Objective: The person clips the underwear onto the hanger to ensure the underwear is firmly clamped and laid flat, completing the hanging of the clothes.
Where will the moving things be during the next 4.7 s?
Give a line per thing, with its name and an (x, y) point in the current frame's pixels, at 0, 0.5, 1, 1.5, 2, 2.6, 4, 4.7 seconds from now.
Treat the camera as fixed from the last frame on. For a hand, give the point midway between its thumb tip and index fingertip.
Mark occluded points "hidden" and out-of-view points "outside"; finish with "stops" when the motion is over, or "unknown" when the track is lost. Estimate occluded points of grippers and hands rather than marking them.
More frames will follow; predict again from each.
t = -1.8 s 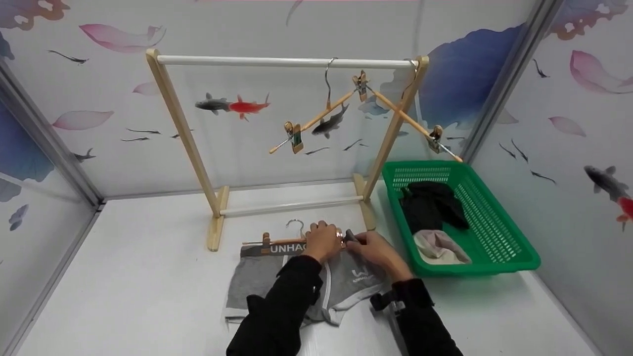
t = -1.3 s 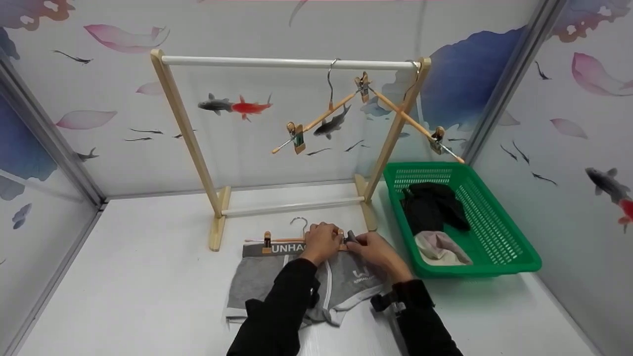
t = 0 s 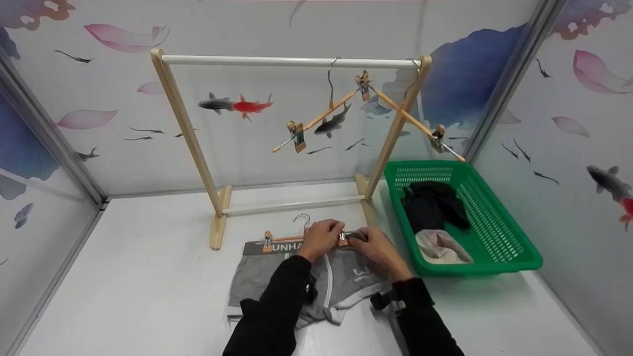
left hand: (347, 225) (346, 220) (345, 218) (345, 215) (345, 217) (345, 219) (330, 232) (319, 237)
right hand: (360, 242) (354, 241) (353, 242) (353, 241) (353, 236) (355, 232) (346, 231) (343, 243)

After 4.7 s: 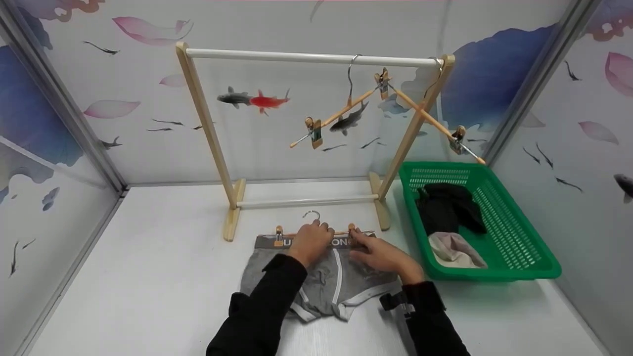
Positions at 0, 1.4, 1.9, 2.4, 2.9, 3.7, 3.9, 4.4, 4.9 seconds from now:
gray boxer briefs: (320, 275) (319, 258) (320, 249) (320, 244) (322, 245) (325, 242) (319, 243) (303, 248) (271, 235)
wooden clip hanger: (315, 233) (314, 215) (318, 207) (314, 202) (316, 198) (312, 197) (306, 198) (293, 196) (261, 167)
left hand: (331, 234) (326, 215) (332, 211) (327, 207) (327, 205) (313, 196) (310, 198) (297, 192) (263, 161)
right hand: (354, 241) (375, 215) (362, 214) (352, 217) (355, 210) (348, 213) (340, 218) (314, 221) (281, 203)

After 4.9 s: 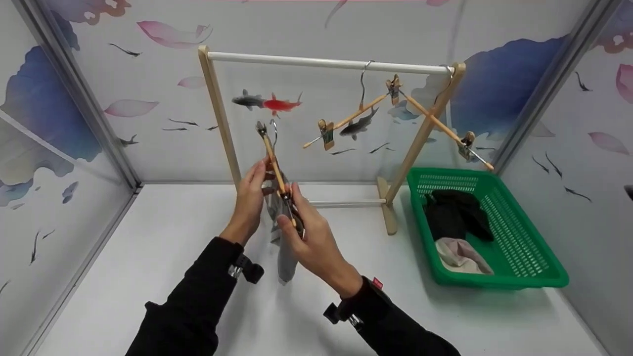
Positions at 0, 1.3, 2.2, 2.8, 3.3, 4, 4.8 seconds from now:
gray boxer briefs: (282, 232) (246, 167) (244, 172) (242, 159) (236, 156) stops
wooden clip hanger: (275, 166) (233, 99) (232, 102) stops
black pinstriped boxer briefs: (457, 214) (457, 214) (457, 214) (457, 214) (457, 214) (457, 214) (444, 217)
left hand: (275, 161) (233, 94) (231, 106) (227, 153) (302, 230) (419, 281) (433, 259)
right hand: (292, 202) (243, 125) (240, 134) (265, 154) (332, 179) (427, 201) (436, 206)

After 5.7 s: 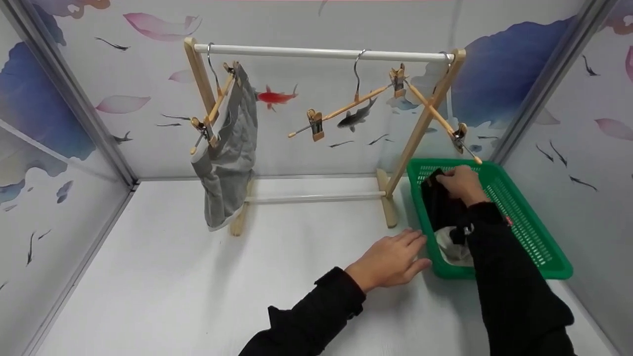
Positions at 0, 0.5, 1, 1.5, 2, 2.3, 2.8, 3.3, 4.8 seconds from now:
black pinstriped boxer briefs: (440, 203) (439, 186) (395, 247) (348, 281) (367, 272) (371, 272) (368, 260) (354, 252) (330, 270)
left hand: (430, 250) (401, 234) (354, 236) (348, 241) (350, 257) (340, 253) (314, 242) (290, 222) (260, 228)
right hand: (445, 183) (447, 148) (411, 200) (379, 227) (395, 217) (402, 215) (419, 207) (432, 204) (436, 212)

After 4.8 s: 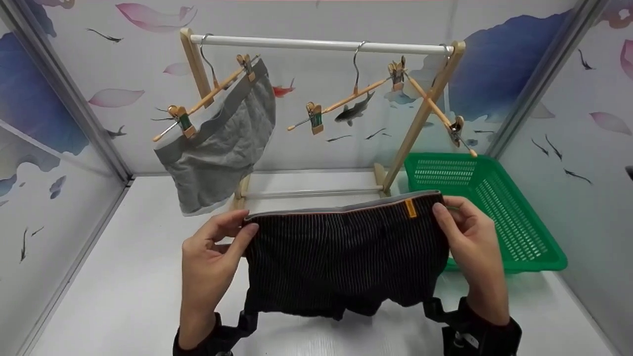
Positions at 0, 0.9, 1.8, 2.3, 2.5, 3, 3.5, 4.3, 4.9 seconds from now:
black pinstriped boxer briefs: (344, 259) (339, 267) (331, 271) (332, 275) (332, 277) (331, 278) (329, 276) stops
left hand: (260, 222) (277, 229) (277, 231) (279, 235) (278, 236) (289, 236) (300, 263) (306, 267) (313, 271)
right hand: (435, 205) (408, 211) (390, 221) (388, 230) (388, 233) (371, 234) (362, 255) stops

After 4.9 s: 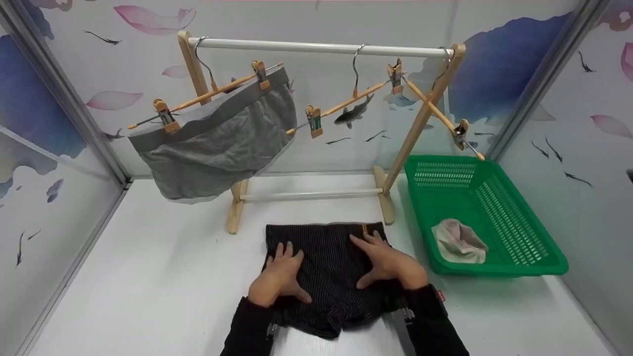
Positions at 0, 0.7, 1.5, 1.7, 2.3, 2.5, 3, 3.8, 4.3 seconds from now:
black pinstriped boxer briefs: (331, 277) (331, 275) (352, 281) stops
left hand: (312, 275) (311, 286) (351, 264) (372, 243) (425, 134) (430, 127) (436, 119) (435, 111) (442, 122)
right hand: (360, 260) (358, 273) (419, 200) (462, 180) (463, 153) (450, 151) (447, 147) (441, 145) (443, 159)

